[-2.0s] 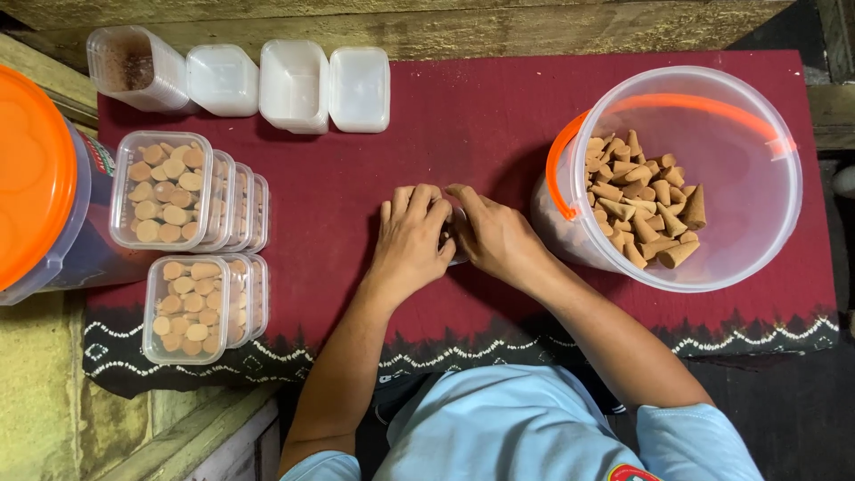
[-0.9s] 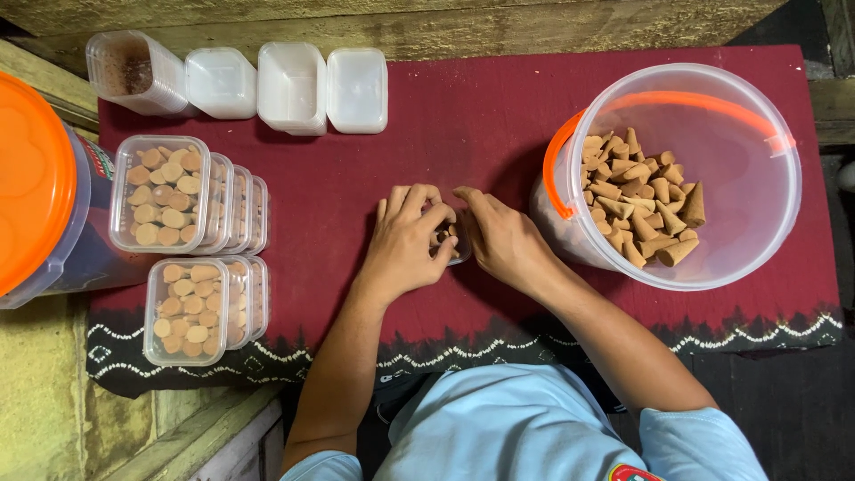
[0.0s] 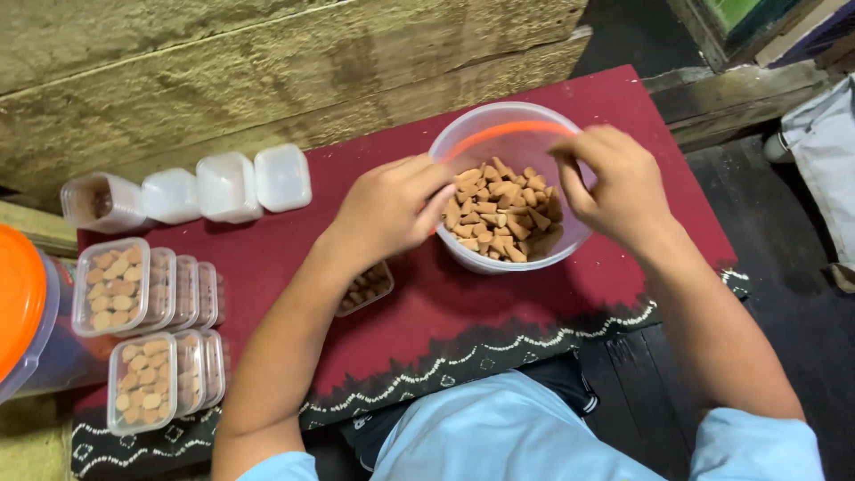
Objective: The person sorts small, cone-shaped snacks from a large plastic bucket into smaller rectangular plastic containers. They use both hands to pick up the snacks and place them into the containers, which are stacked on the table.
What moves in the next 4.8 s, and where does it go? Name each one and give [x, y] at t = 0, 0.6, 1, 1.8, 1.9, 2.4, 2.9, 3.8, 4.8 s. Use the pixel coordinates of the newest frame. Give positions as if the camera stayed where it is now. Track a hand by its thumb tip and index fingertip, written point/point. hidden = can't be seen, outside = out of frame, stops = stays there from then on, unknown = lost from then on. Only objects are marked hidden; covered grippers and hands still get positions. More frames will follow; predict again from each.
tan cone-shaped snack: hidden hidden hidden [522, 156] [523, 153] [493, 110] [489, 111] stops
left hand: [450, 188]/[446, 186] [486, 184]/[487, 175] [491, 185]/[492, 177] [507, 159]/[504, 156] [512, 153]/[512, 148] [494, 115]/[488, 104] [488, 118]/[479, 107] stops
right hand: [563, 158]/[550, 152] [540, 162]/[539, 162] [538, 163]/[535, 162] [534, 167]/[523, 146] [532, 171]/[519, 145] [522, 166]/[526, 153] [488, 212]/[475, 199] [516, 179]/[520, 189] [486, 224]/[434, 224]

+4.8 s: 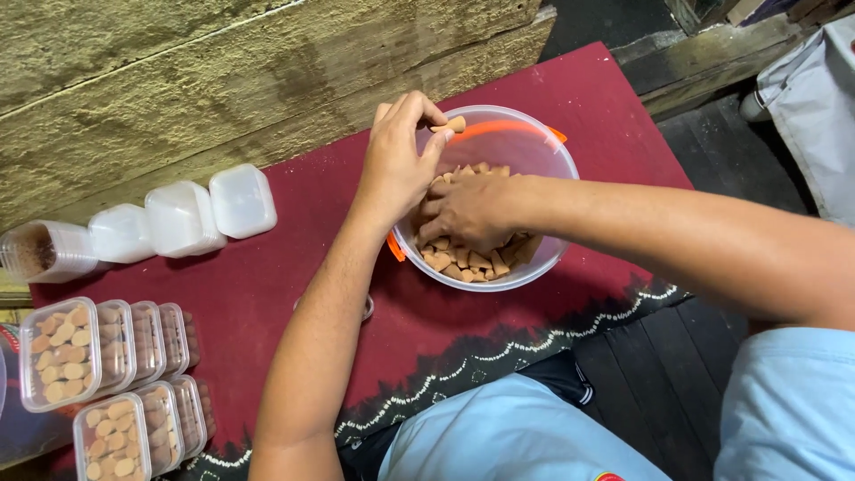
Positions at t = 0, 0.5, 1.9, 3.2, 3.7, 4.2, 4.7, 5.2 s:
right hand: [466, 237]/[411, 241] [477, 218]/[444, 214] [473, 168]/[463, 170] [496, 231]/[496, 231] [491, 223]/[484, 236] [497, 249]/[493, 251] [478, 239]/[481, 244] [495, 218]/[489, 212]

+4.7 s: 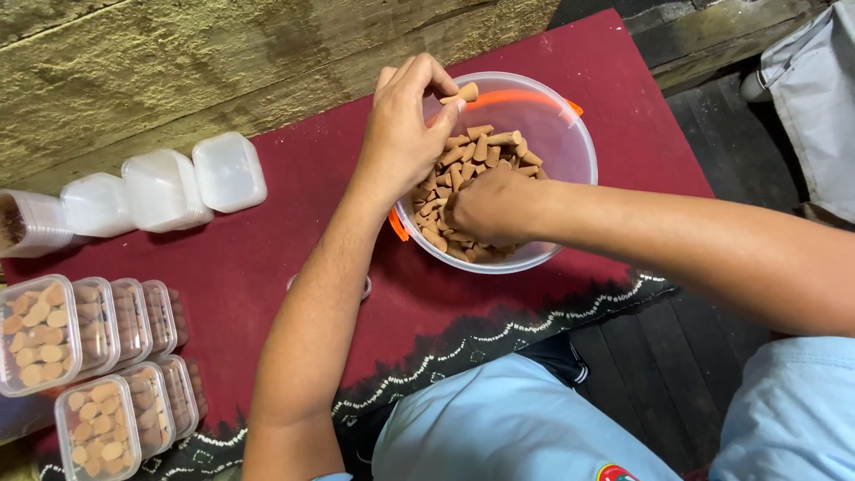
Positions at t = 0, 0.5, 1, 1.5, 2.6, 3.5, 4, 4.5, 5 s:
tan cone-shaped snack: [464, 94] [461, 94] [456, 102] [459, 113] stops
left hand: [458, 101]/[449, 100] [462, 98]/[447, 99] [447, 109]/[438, 103] [453, 120]/[444, 123] stops
right hand: [482, 219]/[484, 223] [502, 197]/[497, 190] [496, 173]/[461, 152] [476, 249]/[470, 240] [475, 247]/[482, 249] [531, 159]/[542, 163] [484, 156]/[470, 115] [523, 197]/[521, 203] [524, 200]/[532, 209]

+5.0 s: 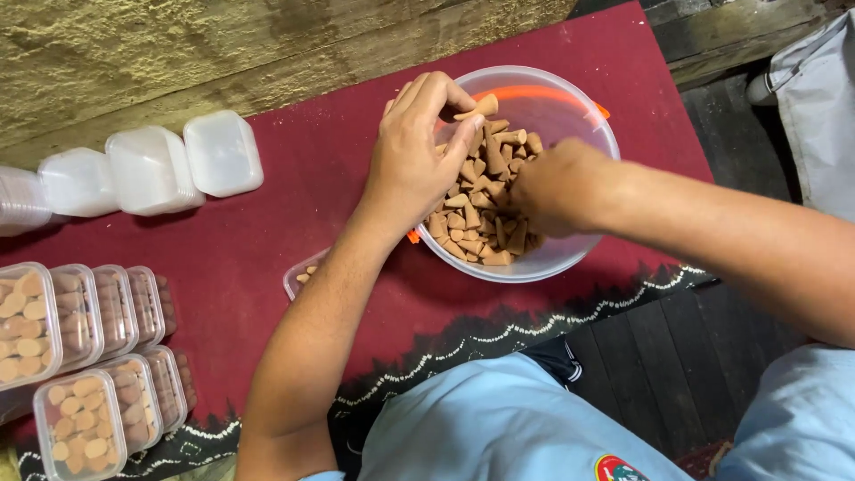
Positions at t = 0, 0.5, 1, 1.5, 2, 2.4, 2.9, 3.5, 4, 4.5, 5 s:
tan cone-shaped snack: [482, 108] [478, 109] [476, 110] [431, 97] [247, 260] [298, 286] [316, 282] hidden hidden hidden hidden
tan cone-shaped snack: hidden hidden hidden [495, 198] [431, 293] [376, 299] [348, 287] [343, 287] [352, 289] [348, 291] [345, 294]
left hand: [475, 115]/[466, 115] [471, 120]/[461, 116] [471, 117]/[459, 119] [426, 112]/[418, 108] [244, 276]/[237, 232] [304, 293]/[291, 273] [323, 288]/[314, 277] [330, 298]/[323, 295] [342, 287]/[341, 284] [345, 284]/[349, 283] [336, 283]/[343, 285]
right hand: [537, 199]/[543, 208] [490, 237]/[504, 228] [494, 235]/[503, 232] [518, 208]/[485, 161] [451, 303]/[453, 270] [389, 304]/[388, 286] [360, 289]/[348, 282] [350, 293]/[347, 286] [359, 296]/[357, 293] [363, 295]/[350, 292] [361, 298]/[351, 297]

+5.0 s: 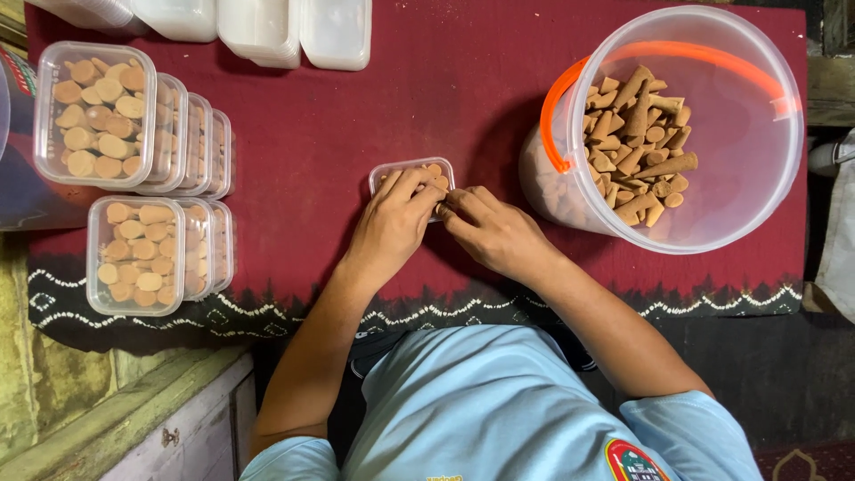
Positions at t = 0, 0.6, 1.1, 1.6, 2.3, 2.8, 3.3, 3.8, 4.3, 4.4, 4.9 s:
small open rectangular plastic container of snacks: [413, 191] [413, 191] [413, 191] [413, 191] [419, 198] [426, 210] stops
left hand: [432, 195]/[440, 199] [422, 194]/[437, 197] [388, 184]/[407, 179] [416, 245]/[387, 145] [417, 247]/[397, 152] [416, 258]/[410, 164] [478, 202]/[491, 190] [625, 147]/[607, 141] [592, 111]/[589, 95] [587, 95]/[583, 92] [610, 93]/[600, 90]
right hand: [452, 219]/[444, 214] [449, 218]/[442, 215] [453, 208]/[448, 200] [446, 231]/[455, 163] [445, 239]/[459, 159] [460, 254]/[465, 172] [676, 306]/[663, 287] [616, 107]/[615, 112] [716, 120]/[731, 117] [705, 135]/[721, 128] [701, 123]/[705, 115]

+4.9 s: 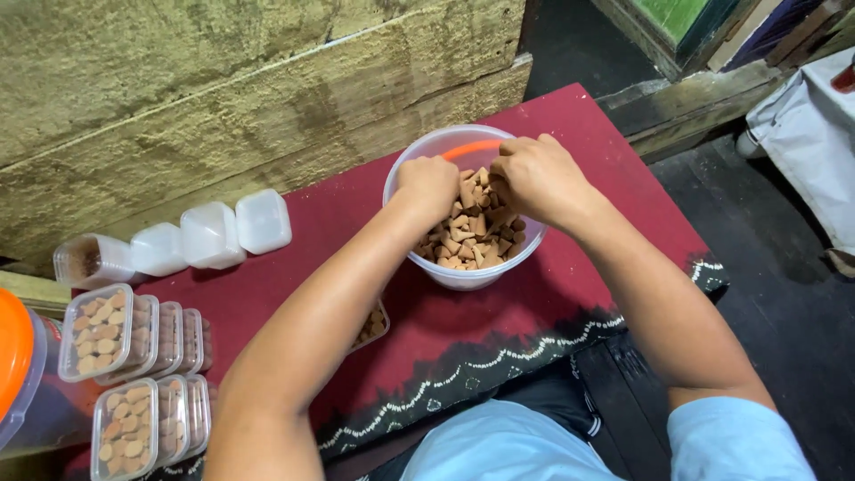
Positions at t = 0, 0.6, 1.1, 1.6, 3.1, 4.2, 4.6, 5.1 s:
tan cone-shaped snack: hidden [268, 255] [292, 316] hidden hidden hidden hidden hidden
tan cone-shaped snack: hidden [462, 163] [335, 309] hidden hidden hidden hidden hidden
left hand: [446, 191]/[442, 192] [280, 267]/[254, 266] [300, 325]/[294, 305] [330, 333]/[321, 326] [299, 327]/[304, 324] [475, 247]/[498, 200] [428, 252]/[420, 258] [436, 189]/[454, 194]
right hand: [501, 184]/[502, 178] [465, 171]/[455, 152] [340, 314]/[328, 304] [343, 319]/[334, 311] [342, 328]/[340, 325] [496, 139]/[483, 126] stops

